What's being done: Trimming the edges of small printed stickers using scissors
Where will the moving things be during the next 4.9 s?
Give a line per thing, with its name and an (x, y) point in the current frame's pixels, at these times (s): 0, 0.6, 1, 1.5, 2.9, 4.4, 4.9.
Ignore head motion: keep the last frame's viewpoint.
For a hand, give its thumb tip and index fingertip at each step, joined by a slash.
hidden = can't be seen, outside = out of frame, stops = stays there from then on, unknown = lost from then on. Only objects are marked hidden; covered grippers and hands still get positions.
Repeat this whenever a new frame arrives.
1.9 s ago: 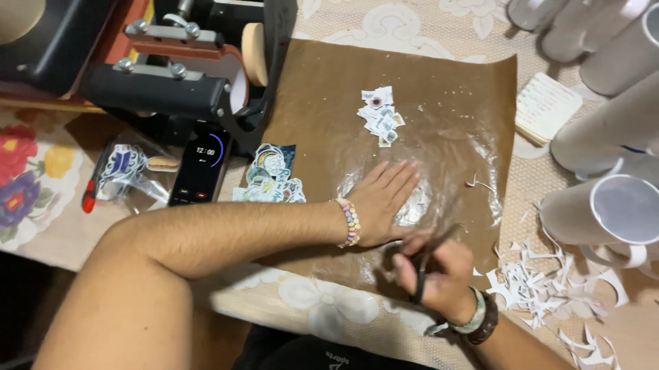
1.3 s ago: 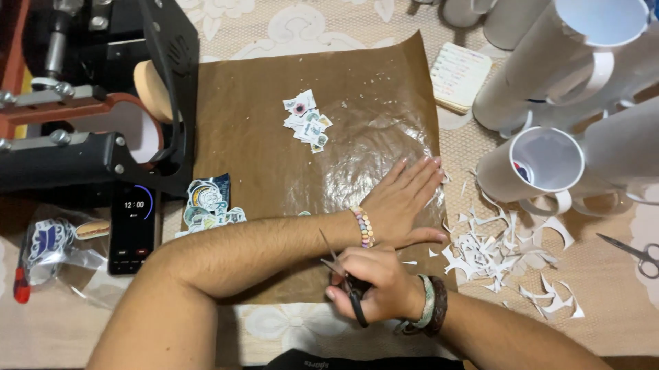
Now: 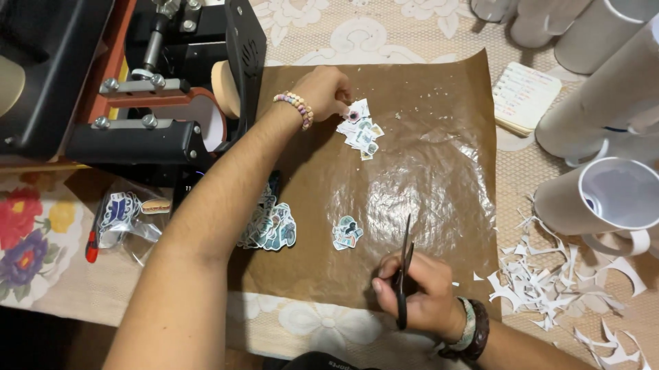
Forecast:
black-handled scissors: (404, 272) (401, 268) (399, 267) (406, 258) (446, 201) (452, 207) (435, 224)
small round-print sticker: hidden hidden (336, 112) (374, 111) (405, 211) (403, 200) (428, 197)
left hand: (349, 115)/(347, 105) (346, 114)/(351, 94) (335, 125)/(331, 108) (378, 118)/(377, 113) (400, 209)/(401, 203) (397, 199)/(398, 196) (423, 198)/(425, 196)
right hand: (375, 281)/(387, 278) (373, 278)/(384, 274) (373, 278)/(383, 274) (377, 266)/(388, 264) (410, 210)/(425, 207) (420, 218)/(433, 213) (399, 240)/(414, 240)

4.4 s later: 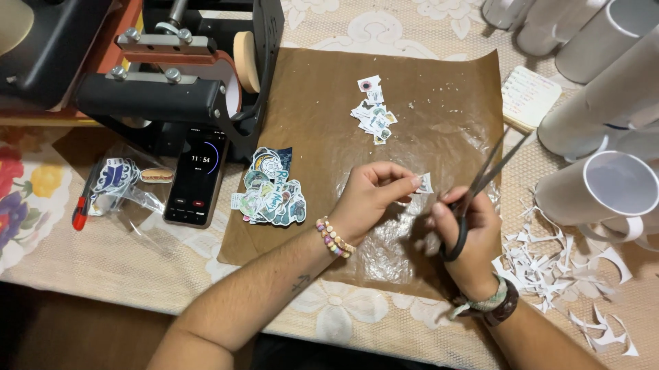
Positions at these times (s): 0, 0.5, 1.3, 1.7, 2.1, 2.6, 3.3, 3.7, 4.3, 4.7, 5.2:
black-handled scissors: (471, 193) (457, 206) (458, 207) (455, 207) (448, 208) (443, 208) (438, 213) (438, 212) (439, 212) (435, 213) (432, 214)
small round-print sticker: (423, 184) (453, 179) (457, 182) (453, 179) (446, 180) (440, 181) (434, 191) (434, 192) (433, 196) (429, 199) (422, 195)
left hand: (418, 182)/(417, 180) (449, 179)/(449, 178) (452, 183)/(453, 182) (448, 179)/(448, 178) (439, 178)/(439, 175) (433, 178)/(436, 174) (429, 188)/(434, 184) (429, 188)/(433, 183) (431, 193)/(434, 188) (426, 195)/(429, 191) (420, 191)/(422, 187)
right hand: (438, 203)/(449, 199) (421, 220)/(433, 222) (423, 220)/(436, 223) (421, 220)/(433, 225) (417, 225)/(429, 229) (416, 227)/(426, 230) (410, 232)/(421, 234) stops

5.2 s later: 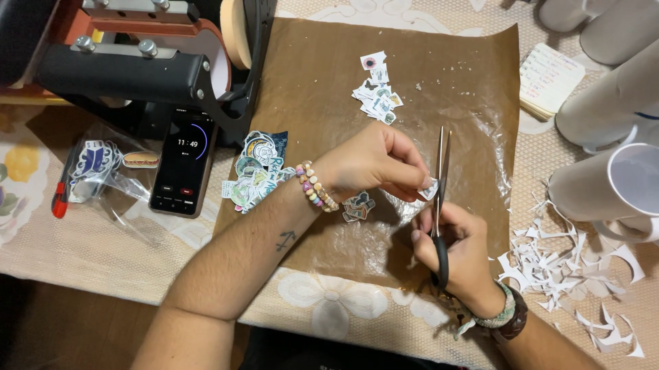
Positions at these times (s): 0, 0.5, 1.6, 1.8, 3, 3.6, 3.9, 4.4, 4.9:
black-handled scissors: (438, 209) (431, 212) (481, 202) (468, 198) (419, 187) (488, 205) (574, 214) (474, 201) (485, 192)
small round-print sticker: (428, 189) (418, 201) (415, 209) (419, 210) (399, 205) (364, 166) (404, 192) (403, 199) (427, 207)
left hand: (426, 185)/(429, 180) (420, 197)/(423, 190) (414, 203)/(417, 198) (423, 203)/(430, 198) (399, 215)/(401, 201) (369, 170)/(364, 162) (400, 201)/(401, 192) (400, 203)/(402, 187) (420, 204)/(433, 196)
right hand: (412, 231)/(423, 232) (406, 236)/(417, 235) (439, 205)/(455, 212) (425, 205)/(449, 208) (409, 224)/(421, 207) (484, 235)/(508, 240) (526, 237)/(543, 235) (424, 220)/(445, 223) (431, 214)/(457, 213)

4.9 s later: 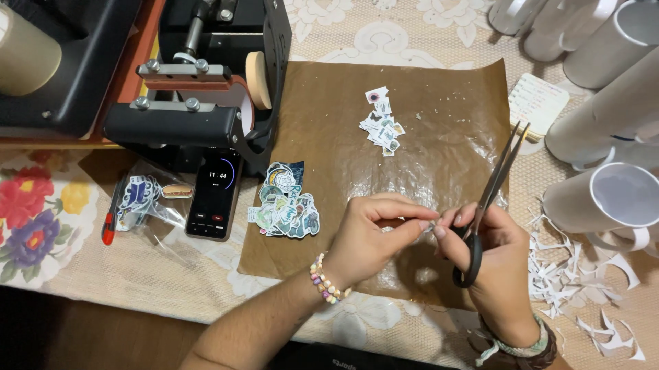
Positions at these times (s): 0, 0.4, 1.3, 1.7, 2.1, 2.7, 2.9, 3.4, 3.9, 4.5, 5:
black-handled scissors: (481, 211) (501, 207) (452, 210) (449, 214) (448, 213) (447, 213) (448, 213) (448, 216) (446, 219) (446, 229) (450, 234)
small round-print sticker: (431, 225) (447, 206) (449, 180) (450, 184) (449, 186) (445, 185) (447, 188) (442, 192) (441, 194) (438, 199) (438, 202)
left hand: (425, 222)/(436, 216) (443, 217)/(442, 211) (446, 183)/(442, 192) (445, 186)/(445, 195) (445, 189)/(443, 200) (444, 186)/(441, 196) (445, 190)/(445, 199) (442, 193)/(438, 204) (438, 197)/(436, 193) (437, 200)/(436, 194) (438, 201)/(437, 200)
right hand: (436, 230)/(458, 229) (454, 214)/(478, 220) (415, 229)/(432, 240) (412, 229)/(432, 239) (412, 231)/(430, 239) (412, 231)/(427, 240) (415, 230)/(432, 240) (410, 231)/(429, 243) (415, 243)/(432, 250) (418, 252)/(435, 261) (422, 260)/(441, 267)

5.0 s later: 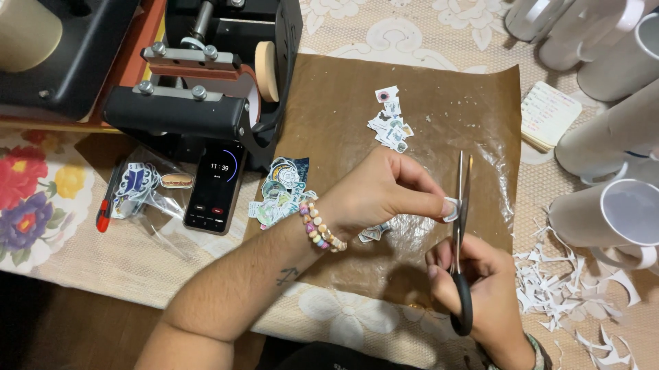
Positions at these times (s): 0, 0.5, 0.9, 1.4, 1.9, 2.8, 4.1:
small round-print sticker: (450, 210) (457, 201) (457, 207) (455, 207) (455, 208) (455, 214) (449, 229)
left hand: (450, 209)/(448, 208) (452, 207)/(457, 209) (457, 208)/(461, 206) (454, 209)/(457, 207) (454, 210)/(451, 221) (452, 217)/(453, 212) (445, 229)/(443, 227)
right hand: (428, 268)/(447, 276) (423, 253)/(436, 264) (423, 251)/(439, 258) (425, 250)/(439, 256) (429, 255)/(441, 261) (429, 262)/(449, 269) (434, 276)/(454, 279)

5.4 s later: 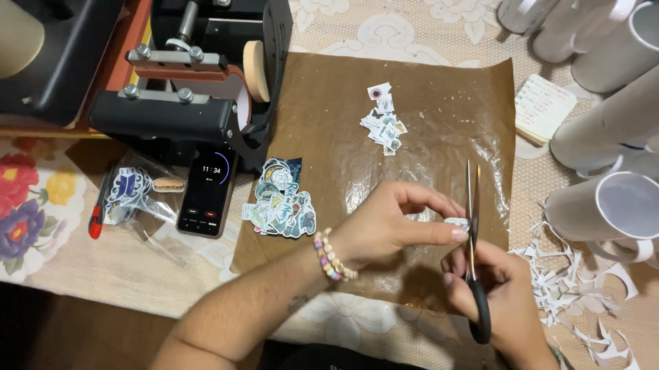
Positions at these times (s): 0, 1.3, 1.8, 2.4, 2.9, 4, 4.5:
black-handled scissors: (472, 252) (467, 254) (600, 287) (568, 271) (481, 224) (450, 249) (449, 253)
small round-print sticker: (457, 226) (454, 223) (452, 216) (440, 208) (440, 209) (444, 216) (443, 223)
left hand: (459, 236)/(459, 221) (453, 227)/(453, 220) (450, 221)/(450, 211) (439, 208)/(439, 199) (436, 210)/(438, 200) (441, 214)/(441, 213) (444, 221)/(444, 219)
right hand: (445, 274)/(463, 282) (436, 277)/(457, 283) (594, 304)/(611, 285) (551, 278)/(570, 232) (435, 234)/(456, 232) (415, 272)/(431, 278) (414, 275)/(433, 285)

